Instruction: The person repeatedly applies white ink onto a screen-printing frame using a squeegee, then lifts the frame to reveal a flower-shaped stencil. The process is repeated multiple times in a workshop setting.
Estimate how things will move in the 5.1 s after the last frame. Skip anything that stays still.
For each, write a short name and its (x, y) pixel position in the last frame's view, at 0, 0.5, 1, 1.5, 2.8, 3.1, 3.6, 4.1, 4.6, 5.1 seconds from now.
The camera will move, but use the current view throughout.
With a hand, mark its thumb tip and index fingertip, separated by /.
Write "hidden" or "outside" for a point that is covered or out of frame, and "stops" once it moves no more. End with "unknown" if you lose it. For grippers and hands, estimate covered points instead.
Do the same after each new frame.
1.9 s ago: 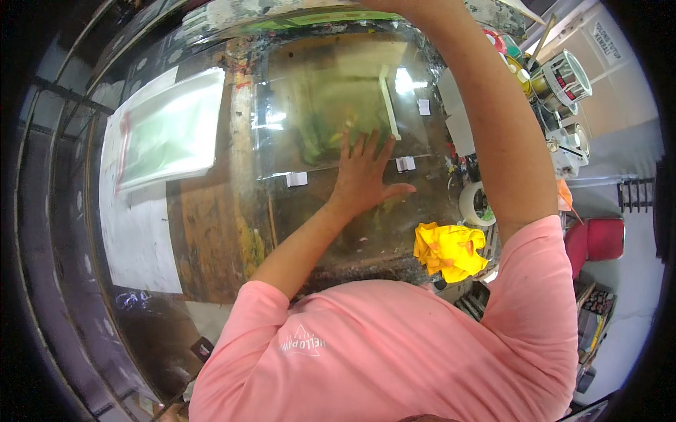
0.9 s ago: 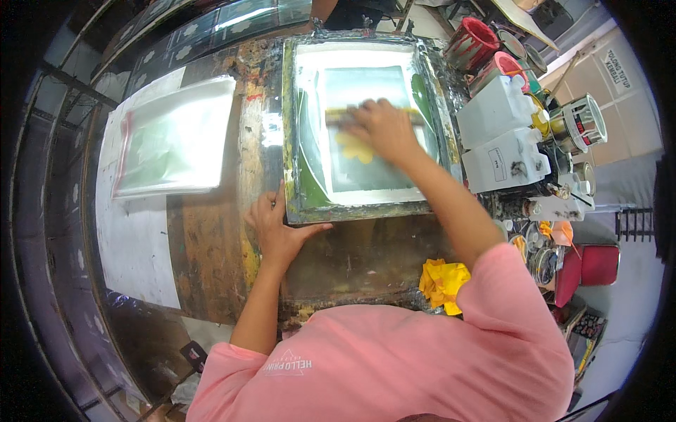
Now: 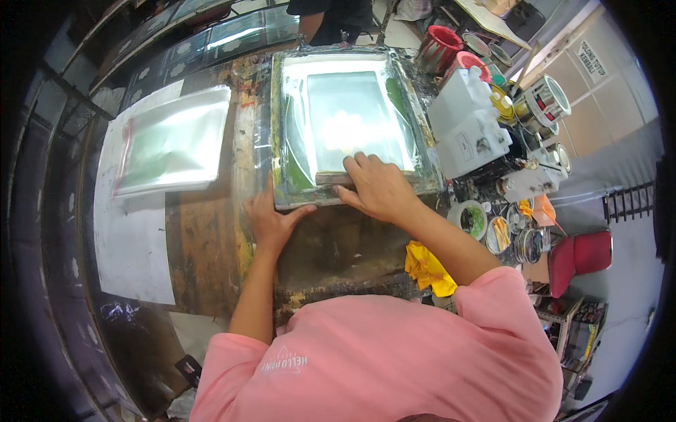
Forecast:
screen-printing frame: (351, 124) (363, 81) (346, 20) (322, 36) (339, 47) (335, 40) (338, 45) (352, 96) (348, 126) (346, 126)
wooden squeegee: (359, 178) (375, 47) (364, 22) outside hidden hidden hidden (373, 76) (356, 186) (342, 82)
clear plastic sheet: hidden (350, 137) (348, 114) (194, 115) hidden hidden hidden hidden hidden hidden
clear plastic sheet: hidden hidden hidden hidden (304, 129) (334, 144) stops
left hand: (311, 210)/(269, 174) (311, 183)/(263, 148) (298, 134)/(274, 111) (155, 150)/(141, 137) (350, 194)/(324, 160) (395, 213)/(372, 162) (399, 218)/(381, 166) (298, 139)/(267, 113) (315, 214)/(275, 180) (316, 219)/(272, 178)
right hand: (338, 188)/(353, 170) (322, 50)/(354, 41) outside outside (316, 1)/(359, 15) outside/(359, 5) outside (326, 72)/(357, 56) (345, 199)/(347, 183) (320, 87)/(329, 80)

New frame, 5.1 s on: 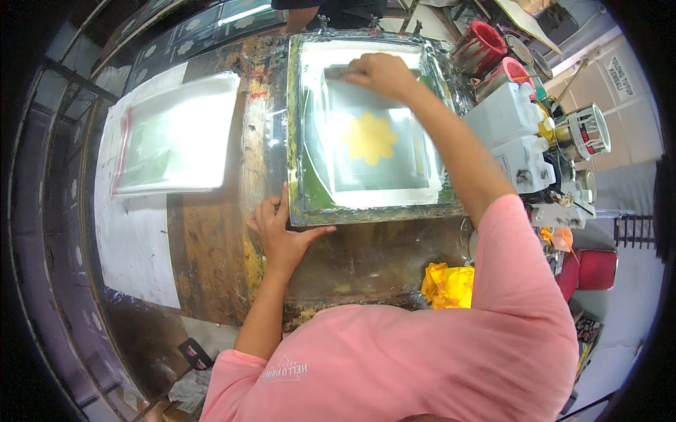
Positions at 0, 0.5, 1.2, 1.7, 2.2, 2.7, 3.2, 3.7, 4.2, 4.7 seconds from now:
screen-printing frame: (372, 129) (373, 126) (418, 85) (405, 20) (361, 19) (377, 36) (392, 31) (403, 42) (383, 45) (387, 45)
wooden squeegee: (370, 74) (384, 128) (432, 46) (421, 12) outside (413, 0) outside hidden hidden hidden
clear plastic sheet: (367, 158) (367, 158) (367, 158) (379, 133) (199, 105) (186, 12) (186, 12) (186, 12) hidden hidden
clear plastic sheet: hidden hidden hidden hidden hidden hidden (162, 144) (340, 125) (364, 148) (367, 148)
left hand: (332, 230)/(285, 183) (331, 226)/(284, 182) (330, 199)/(279, 157) (307, 146)/(279, 117) (155, 137)/(139, 122) (207, 168)/(195, 166) (221, 146)/(214, 144) (394, 219)/(372, 159) (419, 237)/(405, 178) (410, 211)/(383, 156)
right hand: (344, 79)/(354, 70) (357, 142)/(365, 127) (369, 38)/(414, 33) outside outside outside/(428, 8) outside/(421, 5) outside outside outside

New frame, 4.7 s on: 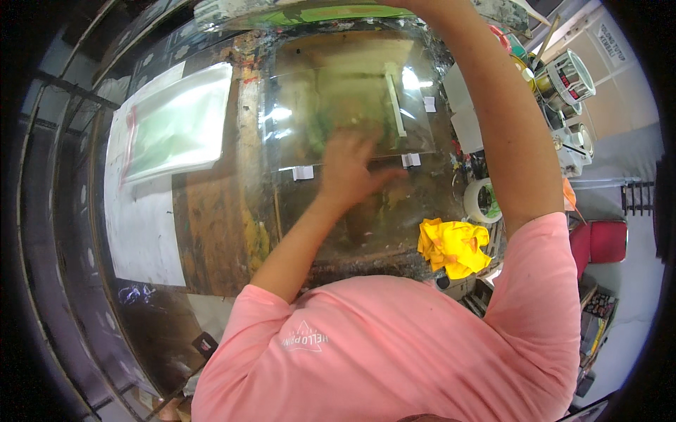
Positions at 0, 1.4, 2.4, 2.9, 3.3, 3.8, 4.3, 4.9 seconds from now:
screen-printing frame: (338, 11) (352, 92) (320, 26) (316, 1) (312, 3) (317, 9) (337, 2) (332, 4)
wooden squeegee: hidden (347, 48) outside outside outside outside outside hidden
clear plastic sheet: (351, 114) hidden (324, 112) (282, 82) (188, 104) (160, 49) (160, 49) hidden
clear plastic sheet: hidden hidden hidden hidden hidden (172, 129) (230, 107) (347, 115)
left hand: (397, 167)/(365, 118) (326, 195)/(277, 151) (334, 176)/(284, 147) (235, 124)/(218, 108) (162, 134)/(147, 131) (198, 142)/(188, 145) (276, 128)/(268, 126) (409, 190)/(381, 139)
right hand: outside (334, 57)/(340, 47) outside outside outside outside outside outside

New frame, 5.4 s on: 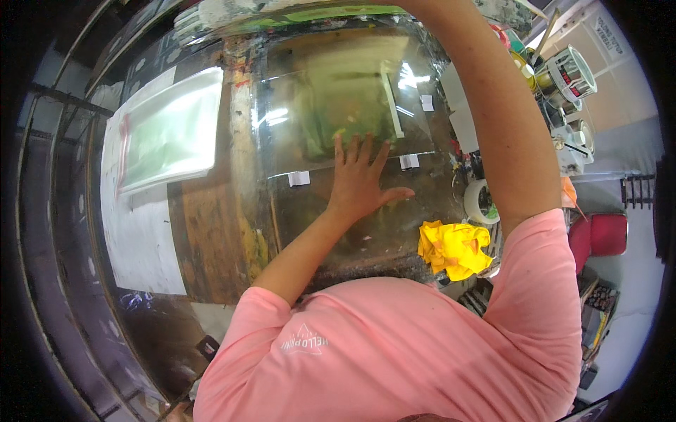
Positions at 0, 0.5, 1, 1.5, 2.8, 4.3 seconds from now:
screen-printing frame: (322, 9) (348, 93) (350, 97) (348, 96) outside outside
wooden squeegee: hidden (362, 127) (356, 106) (341, 49) outside outside
clear plastic sheet: (346, 116) hidden hidden hidden (368, 79) (109, 74)
left hand: (410, 194)/(386, 142) (313, 173)/(279, 143) (321, 201)/(280, 163) (319, 200)/(270, 162) (283, 108)/(265, 90) (296, 141)/(281, 130)
right hand: outside (339, 135)/(355, 118) (334, 122)/(338, 103) (319, 59)/(327, 50) outside outside

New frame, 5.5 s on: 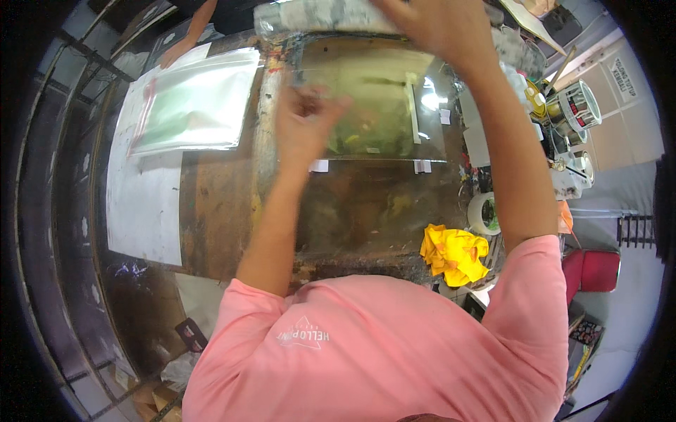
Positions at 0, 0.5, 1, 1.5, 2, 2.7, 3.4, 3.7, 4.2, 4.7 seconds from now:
screen-printing frame: (380, 19) (377, 99) (377, 99) (377, 96) (394, 70) outside (369, 9) (364, 1) (374, 4) (393, 16)
wooden squeegee: hidden (383, 160) (371, 41) (384, 113) (409, 59) outside outside outside outside outside
clear plastic sheet: (364, 114) (364, 114) (364, 114) (364, 114) (364, 114) (370, 107) (215, 89) (196, 76) (196, 76) hidden
clear plastic sheet: hidden hidden hidden hidden hidden hidden hidden hidden (192, 101) (340, 98)
left hand: (355, 109)/(324, 82) (334, 186)/(298, 147) (336, 192)/(295, 144) (333, 186)/(296, 145) (332, 131)/(279, 93) (353, 168)/(309, 137) (184, 123)/(167, 111) (225, 133)/(209, 112) (208, 105)/(209, 104) (389, 171)/(367, 123)
right hand: outside (363, 172)/(375, 158) (349, 45)/(362, 43) (360, 124)/(372, 111) (370, 60)/(392, 48) outside outside outside outside outside

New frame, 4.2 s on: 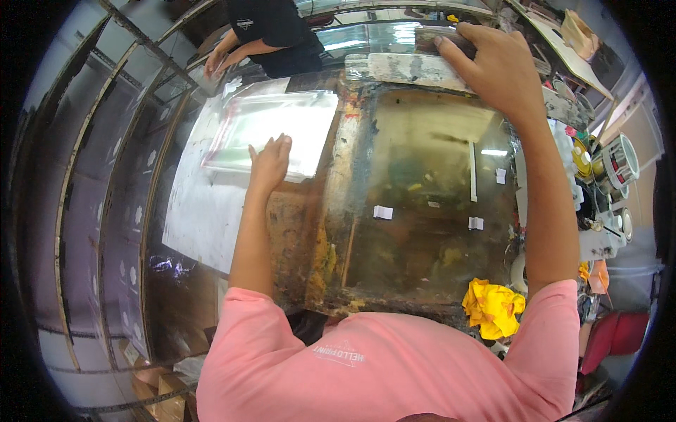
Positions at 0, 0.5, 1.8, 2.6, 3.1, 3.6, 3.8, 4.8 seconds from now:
screen-printing frame: (444, 72) (459, 85) (458, 77) (440, 152) (435, 150) (438, 144) (444, 124) (444, 86)
wooden squeegee: (465, 44) (464, 58) hidden (444, 193) (440, 107) (455, 184) (466, 117) (464, 61)
clear plastic sheet: (272, 132) (408, 151) (433, 174) (433, 174) (433, 174) (433, 174) (433, 174) (435, 166)
left hand: (288, 139)/(287, 137) (445, 224)/(430, 177) (453, 212)/(437, 172) (395, 238)/(369, 197) (398, 236)/(366, 189) (405, 199)/(365, 163) (404, 194)/(363, 151) (396, 207)/(374, 184)
right hand: (443, 45)/(461, 35) (439, 47)/(465, 53) (441, 42)/(469, 52) (429, 203)/(434, 184) (429, 112)/(436, 107) (444, 189)/(457, 177) (447, 119)/(466, 113) (446, 59)/(474, 68)

